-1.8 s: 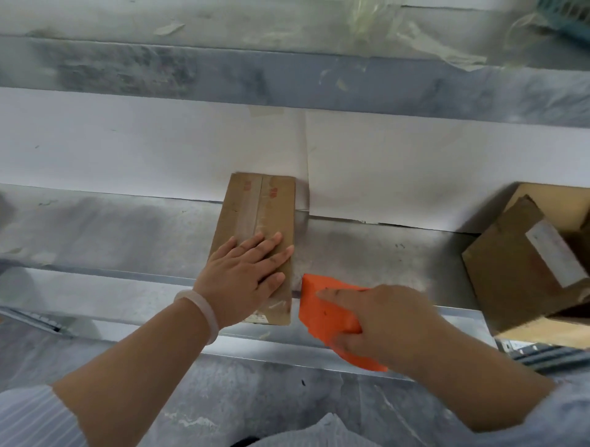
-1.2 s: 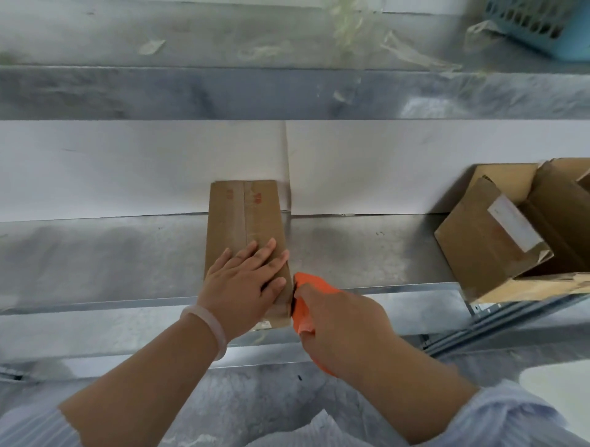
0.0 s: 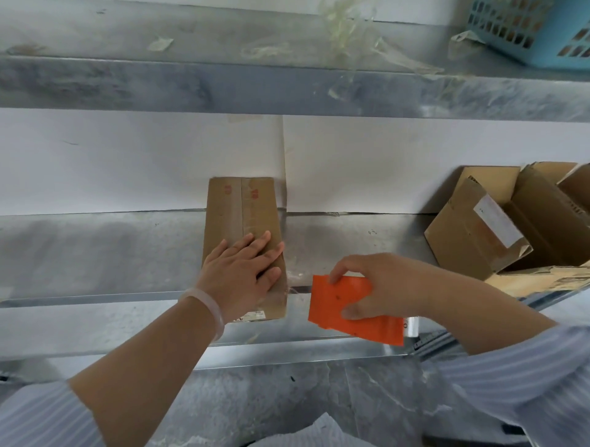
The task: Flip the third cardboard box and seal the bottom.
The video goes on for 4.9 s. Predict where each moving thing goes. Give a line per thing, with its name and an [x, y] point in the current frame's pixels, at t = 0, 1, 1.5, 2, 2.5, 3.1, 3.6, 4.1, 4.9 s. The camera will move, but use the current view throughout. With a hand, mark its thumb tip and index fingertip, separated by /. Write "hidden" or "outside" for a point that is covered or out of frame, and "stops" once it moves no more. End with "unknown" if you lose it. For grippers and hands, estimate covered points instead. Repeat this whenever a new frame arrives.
orange tape dispenser: [360, 309] [322, 307] [339, 294] [351, 236] [332, 239] [329, 246] stops
left hand: [278, 263]/[284, 237] [276, 266]/[286, 238] [274, 270]/[286, 243] [274, 267]/[275, 256] [274, 265]/[275, 249] [277, 267]/[281, 243] [276, 266]/[283, 241] [253, 237]/[268, 233] [216, 290]/[232, 263]
right hand: [337, 311]/[325, 277] [308, 294]/[304, 283] [320, 312]/[315, 266] [354, 273]/[334, 238] [338, 276]/[317, 246] [305, 268]/[297, 271] [286, 283]/[286, 293] [306, 277]/[307, 259] [276, 288]/[261, 263]

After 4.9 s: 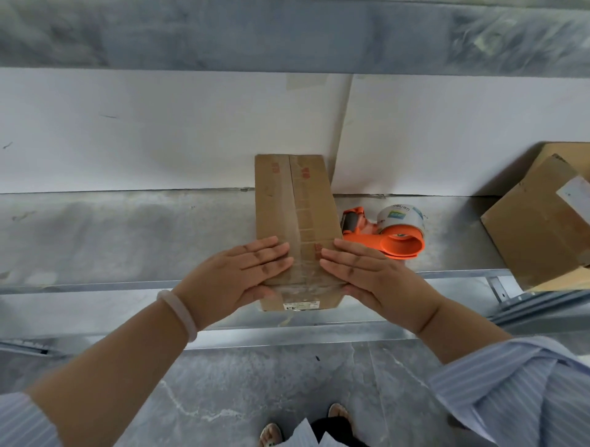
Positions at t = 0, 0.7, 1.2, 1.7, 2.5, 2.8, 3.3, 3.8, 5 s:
small taped cardboard box: [297, 230] [298, 229] [298, 225] [296, 223] [294, 226] [293, 226] [296, 227] [299, 254] [261, 253]
left hand: [276, 283]/[290, 252] [254, 270]/[256, 245] [251, 269]/[256, 247] [282, 246]/[267, 227] [299, 277]/[301, 252] [291, 275]/[296, 248] [271, 270]/[252, 227] [251, 268]/[239, 243] [225, 286]/[183, 248]
right hand: [340, 280]/[322, 253] [338, 270]/[334, 250] [347, 266]/[338, 248] [323, 245]/[324, 233] [308, 276]/[308, 245] [320, 271]/[311, 241] [333, 272]/[343, 233] [375, 265]/[356, 252] [269, 260]/[294, 224]

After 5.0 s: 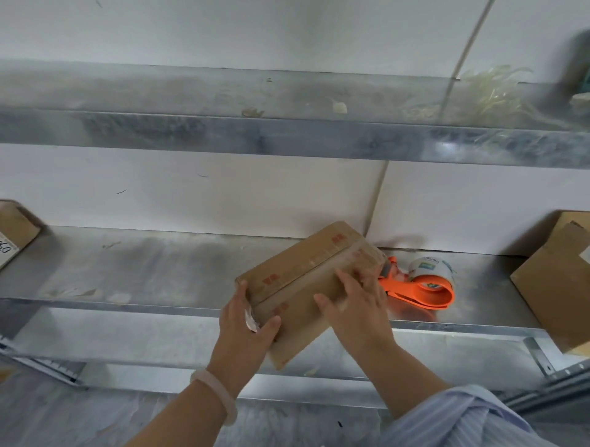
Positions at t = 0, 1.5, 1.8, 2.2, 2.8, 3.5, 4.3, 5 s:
small taped cardboard box: [309, 288] [324, 280] [333, 277] stops
orange tape dispenser: [418, 283] [418, 283] [417, 284] [431, 280] [459, 262] [491, 273] [508, 311] [483, 328]
left hand: [279, 314]/[246, 279] [334, 336]/[308, 276] [344, 291]/[312, 263] [458, 295]/[456, 282] [456, 273]/[454, 268] [476, 276]/[463, 274] [403, 282]/[406, 294] [333, 290]/[343, 296]
right hand: [318, 294]/[338, 266] [433, 289]/[452, 250] [434, 296]/[443, 271] [443, 299]/[460, 277] [530, 271]/[518, 256] [566, 277]/[492, 243] [557, 315]/[489, 272] [509, 337]/[476, 304]

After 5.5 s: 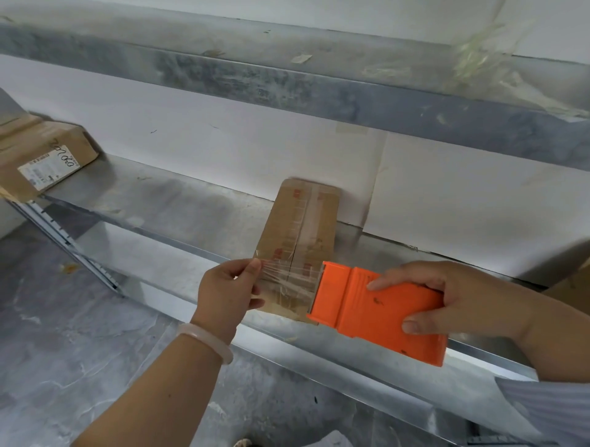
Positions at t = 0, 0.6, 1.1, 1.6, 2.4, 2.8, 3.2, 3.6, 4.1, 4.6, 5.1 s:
orange tape dispenser: [379, 311] [404, 315] [394, 311] [391, 307] [426, 312] [382, 310] [367, 313] [370, 316] [389, 320] [380, 318] [385, 307]
left hand: [256, 258]/[263, 260] [235, 258]/[236, 260] [241, 267]/[247, 262] [283, 233]/[283, 210] [325, 280]/[329, 256] [325, 282]/[329, 256] [327, 284]/[327, 256] [330, 285]/[326, 260] [329, 294]/[327, 259] [332, 300]/[330, 262] [337, 283]/[347, 250]
right hand: [404, 328]/[377, 285] [419, 330]/[395, 291] [403, 324]/[383, 288] [397, 320]/[377, 283] [434, 326]/[413, 291] [370, 313]/[351, 281] [351, 307]/[340, 283] [351, 300]/[339, 282] [370, 306]/[357, 288] [362, 307]/[352, 288] [369, 322]/[353, 291]

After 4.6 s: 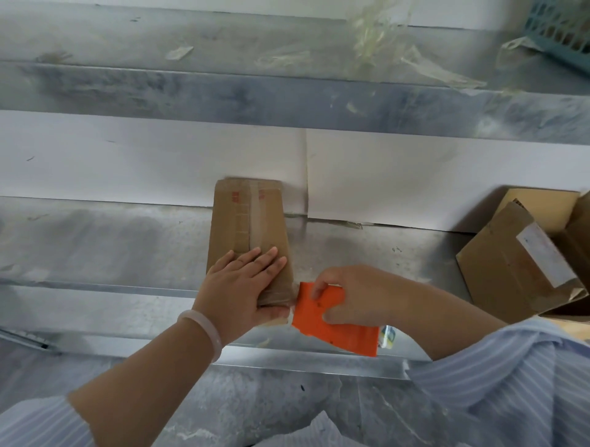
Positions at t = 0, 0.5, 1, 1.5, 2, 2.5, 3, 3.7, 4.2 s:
orange tape dispenser: [339, 318] [341, 305] [351, 315] [370, 249] [354, 257] stops
left hand: [289, 308]/[280, 267] [290, 292]/[294, 250] [284, 287]/[291, 245] [279, 287]/[291, 247] [282, 291]/[289, 246] [282, 290]/[285, 243] [243, 286]/[218, 244] [239, 282]/[237, 257] [226, 295]/[220, 255]
right hand: [319, 310]/[306, 292] [330, 322]/[308, 294] [335, 324]/[328, 285] [366, 284]/[357, 237] [359, 292]/[337, 261] [329, 282]/[323, 274] [293, 289]/[295, 299] [288, 277]/[286, 255] [271, 290]/[266, 256]

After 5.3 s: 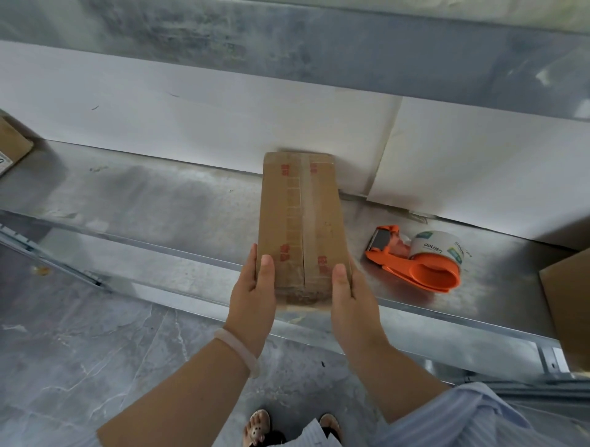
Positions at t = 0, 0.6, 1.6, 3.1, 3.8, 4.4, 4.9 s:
small taped cardboard box: [302, 230] [301, 231] [298, 232] [310, 245] [335, 254] [299, 251] [287, 236]
left hand: [269, 255]/[264, 238] [297, 268]/[274, 233] [295, 276]/[275, 247] [303, 305]/[303, 285] [297, 196]/[286, 165] [247, 220]/[229, 188] [256, 211]/[253, 192]
right hand: [335, 263]/[333, 247] [324, 267]/[326, 245] [304, 283]/[320, 248] [356, 296]/[342, 272] [388, 296]/[405, 287] [363, 256]/[374, 219] [322, 229]/[340, 198]

